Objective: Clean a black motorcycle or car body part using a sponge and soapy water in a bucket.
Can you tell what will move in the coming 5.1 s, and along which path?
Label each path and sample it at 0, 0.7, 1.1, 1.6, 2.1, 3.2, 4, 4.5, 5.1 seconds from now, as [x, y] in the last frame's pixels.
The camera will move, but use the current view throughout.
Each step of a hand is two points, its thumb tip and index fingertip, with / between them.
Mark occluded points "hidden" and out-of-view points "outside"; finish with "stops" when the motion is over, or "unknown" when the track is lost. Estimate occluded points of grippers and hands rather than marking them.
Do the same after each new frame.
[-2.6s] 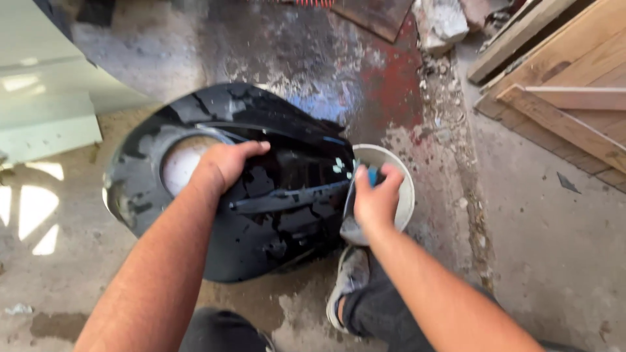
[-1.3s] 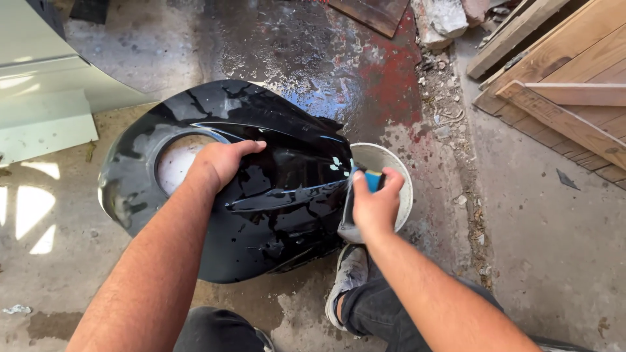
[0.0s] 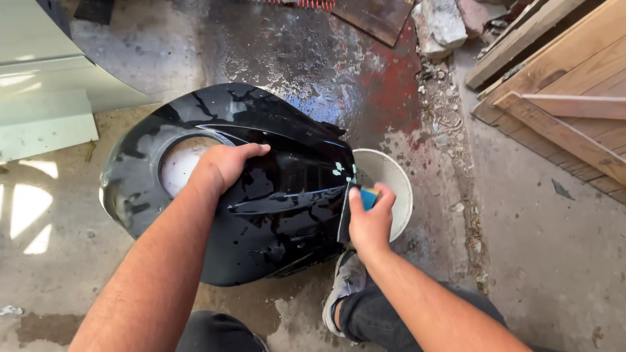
blue and yellow sponge with black sandpaper: [362, 201] [364, 199] [368, 186] [369, 190] [366, 195] [369, 187] [377, 173] [387, 169] [370, 182]
right hand: [352, 189]/[378, 187] [354, 186]/[376, 186] [359, 175]/[387, 172] [359, 177]/[386, 175] [357, 182]/[385, 179] [366, 174]/[379, 177] [350, 190]/[382, 143] [376, 162]/[388, 152] [357, 171]/[376, 171]

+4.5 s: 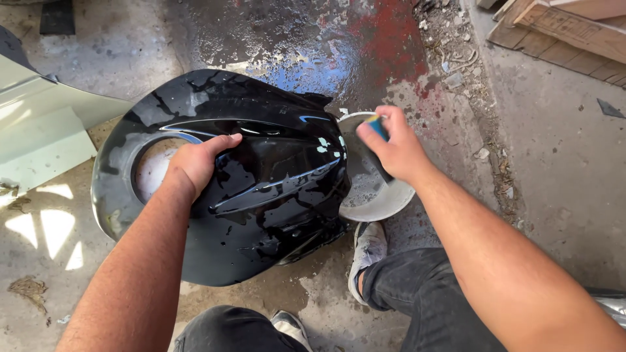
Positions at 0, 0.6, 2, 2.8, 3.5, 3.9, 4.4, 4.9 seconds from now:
blue and yellow sponge with black sandpaper: [377, 134] [361, 151] [352, 160] [351, 158] [343, 176] [352, 156] [359, 152] [363, 150]
right hand: [362, 129]/[377, 114] [343, 142]/[367, 137] [339, 152]/[362, 149] [340, 148]/[359, 150] [333, 169]/[352, 167] [340, 143]/[361, 146] [346, 141]/[367, 142] [353, 138]/[372, 141]

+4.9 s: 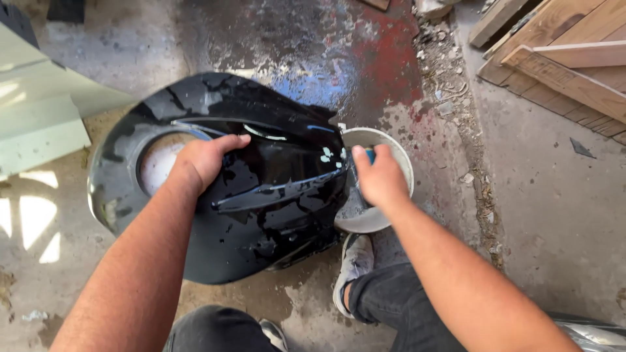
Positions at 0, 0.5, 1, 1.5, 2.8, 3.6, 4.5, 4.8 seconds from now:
blue and yellow sponge with black sandpaper: [365, 161] [351, 171] [351, 175] [349, 173] [378, 200] [380, 201] [348, 178] [352, 172]
right hand: [356, 148]/[373, 153] [339, 161]/[360, 163] [340, 167]/[359, 168] [336, 166]/[356, 168] [364, 204]/[348, 163] [365, 208]/[355, 174] [336, 170]/[359, 165] [338, 164]/[361, 161]

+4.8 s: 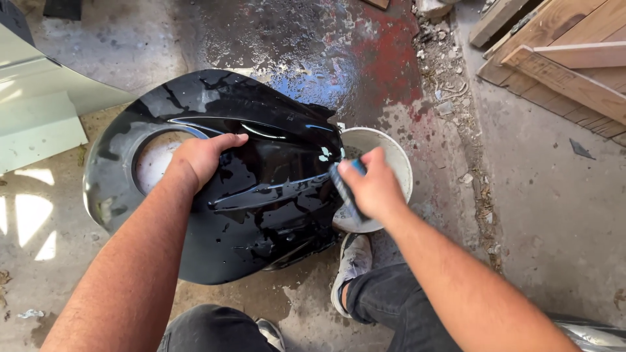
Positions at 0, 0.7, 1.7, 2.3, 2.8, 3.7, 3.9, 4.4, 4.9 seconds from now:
blue and yellow sponge with black sandpaper: [352, 174] [346, 179] [345, 181] [356, 173] [355, 170] [345, 180] [348, 176] [350, 175] [387, 156]
right hand: [338, 166]/[361, 163] [335, 173]/[357, 169] [333, 173]/[355, 169] [343, 163]/[364, 163] [344, 163]/[361, 164] [333, 172]/[353, 172] [339, 167]/[356, 169] [336, 168]/[354, 168] [380, 143]/[395, 148]

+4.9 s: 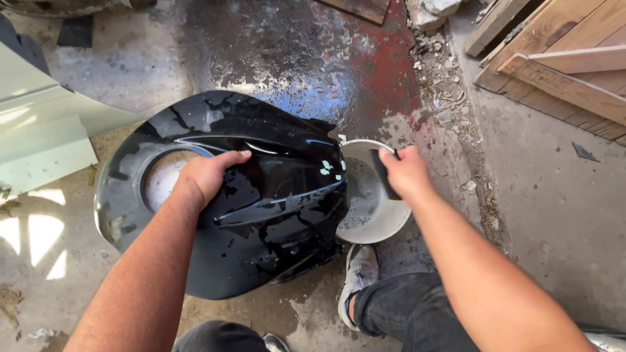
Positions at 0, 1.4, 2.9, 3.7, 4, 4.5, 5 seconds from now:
blue and yellow sponge with black sandpaper: [387, 165] [376, 236] [372, 234] [374, 237] [372, 233] [372, 235] [377, 231]
right hand: [380, 152]/[395, 157] [367, 242]/[350, 182] [364, 244]/[347, 182] [368, 249]/[350, 191] [365, 243]/[348, 181] [366, 246]/[349, 182] [373, 241]/[356, 181]

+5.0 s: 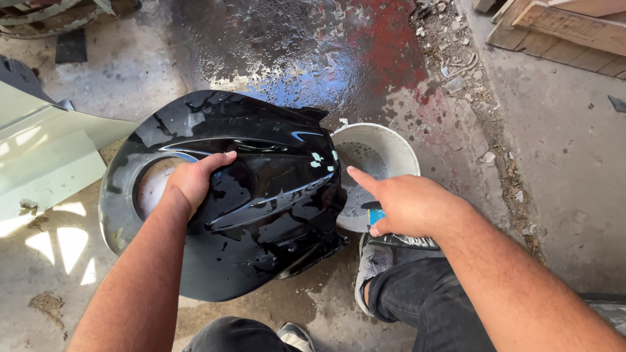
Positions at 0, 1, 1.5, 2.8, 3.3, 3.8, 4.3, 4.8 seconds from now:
black motorcycle tank cover: [221, 195] [224, 196] [226, 197] [241, 181] [233, 178] [236, 175] [231, 186] [226, 181]
blue and yellow sponge with black sandpaper: [381, 222] [376, 220] [353, 180] [361, 197] [366, 181] [360, 184] [361, 190] [357, 202]
left hand: [242, 159]/[223, 175] [242, 160]/[223, 176] [245, 160]/[224, 174] [237, 179]/[225, 176] [205, 181]/[208, 177] [214, 174]/[215, 169] [241, 180]/[223, 182] [244, 176]/[227, 184]
right hand: [377, 233]/[357, 171] [371, 230]/[343, 172] [340, 166]/[352, 164] [341, 203]/[357, 181] [352, 182]/[384, 173] [349, 183]/[364, 179] [351, 183]/[372, 188] [350, 192]/[363, 202]

